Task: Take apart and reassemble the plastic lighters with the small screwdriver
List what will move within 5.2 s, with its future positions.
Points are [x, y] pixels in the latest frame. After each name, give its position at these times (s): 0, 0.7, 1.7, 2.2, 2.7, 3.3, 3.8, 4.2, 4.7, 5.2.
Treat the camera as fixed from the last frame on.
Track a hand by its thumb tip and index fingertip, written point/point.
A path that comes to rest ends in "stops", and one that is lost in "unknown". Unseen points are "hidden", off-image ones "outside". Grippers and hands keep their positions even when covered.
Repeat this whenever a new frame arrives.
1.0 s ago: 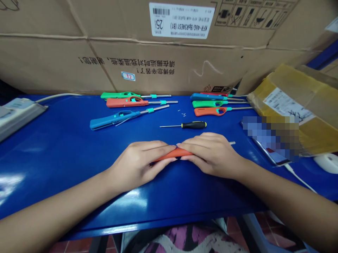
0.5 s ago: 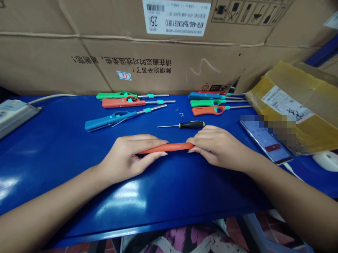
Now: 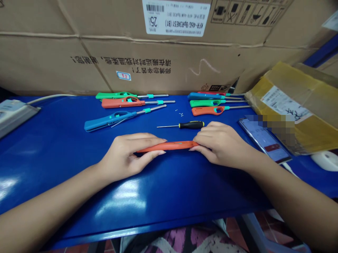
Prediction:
left hand: [162, 153]/[167, 143] [166, 157]/[168, 143] [165, 161]/[172, 148] [156, 148]/[163, 141] [155, 145]/[165, 142] [159, 148]/[165, 146] [162, 150]/[162, 143] [161, 149]/[163, 145] [163, 154]/[171, 149] [168, 159]/[174, 148]
right hand: [191, 147]/[197, 148] [194, 140]/[193, 141] [189, 152]/[183, 148] [191, 148]/[190, 144] [189, 145]/[189, 141] [196, 144]/[195, 139] [195, 147]/[197, 146] [191, 145]/[198, 146] [182, 149]/[187, 148] [196, 122]/[195, 119]

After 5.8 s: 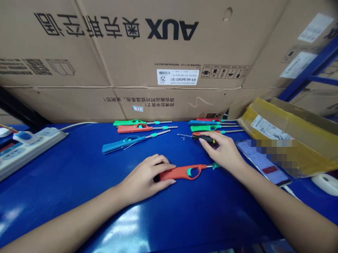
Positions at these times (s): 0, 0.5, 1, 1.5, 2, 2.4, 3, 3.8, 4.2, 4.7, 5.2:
orange utility lighter: [185, 172] [184, 172] [184, 172] [183, 173] [184, 173] [184, 173] [184, 173] [190, 178] stops
black and yellow screwdriver: [199, 138] [198, 146] [200, 147] [201, 151] [199, 152] [199, 153] [199, 153] [188, 158] [181, 162] [180, 167] [181, 168]
left hand: [174, 182]/[178, 169] [168, 160]/[165, 151] [167, 162]/[169, 164] [169, 172]/[168, 177] [169, 174]/[168, 179] [169, 171]/[166, 176] [171, 173]/[171, 173] [180, 190]/[181, 176] stops
right hand: [201, 139]/[197, 135] [204, 143]/[201, 143] [206, 139]/[202, 142] [215, 141]/[203, 143] [210, 143]/[201, 145] [209, 144]/[202, 146] [208, 145]/[202, 147] unknown

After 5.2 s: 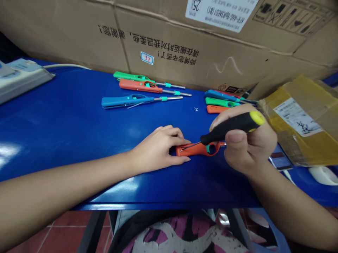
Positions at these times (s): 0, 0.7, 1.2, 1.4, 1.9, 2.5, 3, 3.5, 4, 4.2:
black and yellow screwdriver: [221, 131] [222, 132] [220, 132] [219, 130] [219, 129] [219, 127] [208, 124] [225, 128] [217, 124] [220, 128]
right hand: [230, 130]/[212, 129] [228, 135]/[210, 132] [224, 132]/[209, 130] [222, 130]/[211, 129] [220, 129]/[213, 127] [213, 129]/[209, 120] [204, 132]/[194, 100] [211, 130]/[208, 100] [211, 130]/[207, 90] [217, 133]/[213, 97]

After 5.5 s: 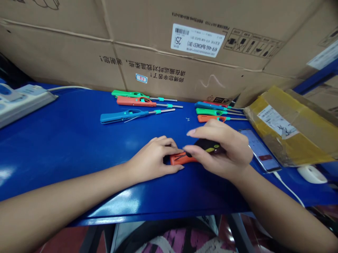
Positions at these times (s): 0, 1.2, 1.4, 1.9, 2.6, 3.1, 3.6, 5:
black and yellow screwdriver: [203, 147] [191, 142] [193, 145] [192, 142] [199, 142] [194, 136] [197, 140] [187, 144]
right hand: [190, 147]/[184, 130] [198, 150]/[178, 130] [190, 159]/[181, 132] [191, 151]/[181, 131] [188, 151]/[184, 128] [195, 143]/[186, 107] [186, 149]/[181, 125] [182, 155]/[179, 135]

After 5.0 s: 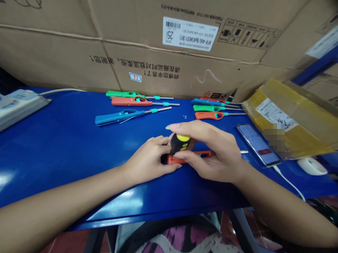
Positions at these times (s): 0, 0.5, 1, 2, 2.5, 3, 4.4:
orange utility lighter: [178, 160] [191, 157] [190, 158] [175, 153] [170, 140] [177, 146] [181, 144]
black and yellow screwdriver: [180, 143] [208, 105] [177, 127] stops
left hand: [179, 163]/[177, 160] [176, 167]/[180, 156] [181, 170]/[183, 156] [164, 158]/[167, 154] [166, 148]/[168, 136] [171, 153]/[174, 140] [177, 144]/[177, 147]
right hand: [176, 155]/[170, 135] [225, 98]/[233, 89] [180, 128]/[178, 124] [199, 155]/[202, 148] [203, 139]/[202, 139] [195, 145]/[193, 143] [196, 143]/[190, 142]

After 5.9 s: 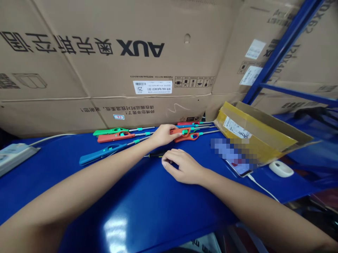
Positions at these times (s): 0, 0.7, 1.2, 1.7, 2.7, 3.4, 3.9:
orange utility lighter: [181, 131] [189, 132] [187, 134] stops
black and yellow screwdriver: [156, 155] [156, 155] [156, 155] [156, 155] [163, 149] [160, 150] [160, 150]
blue utility lighter: [107, 152] [107, 152] [137, 140] [106, 161] [170, 193] [165, 191] [159, 195]
left hand: [182, 134]/[179, 132] [189, 134]/[188, 127] [149, 141]/[146, 131] [95, 171]/[96, 166] [159, 204]/[165, 190] [154, 202]/[156, 190] [148, 170]/[151, 169]
right hand: [165, 164]/[165, 168] [163, 168]/[159, 168] [163, 168]/[159, 167] [164, 166]/[159, 162] [174, 154]/[169, 147] [169, 158]/[166, 147] [167, 181]/[170, 171]

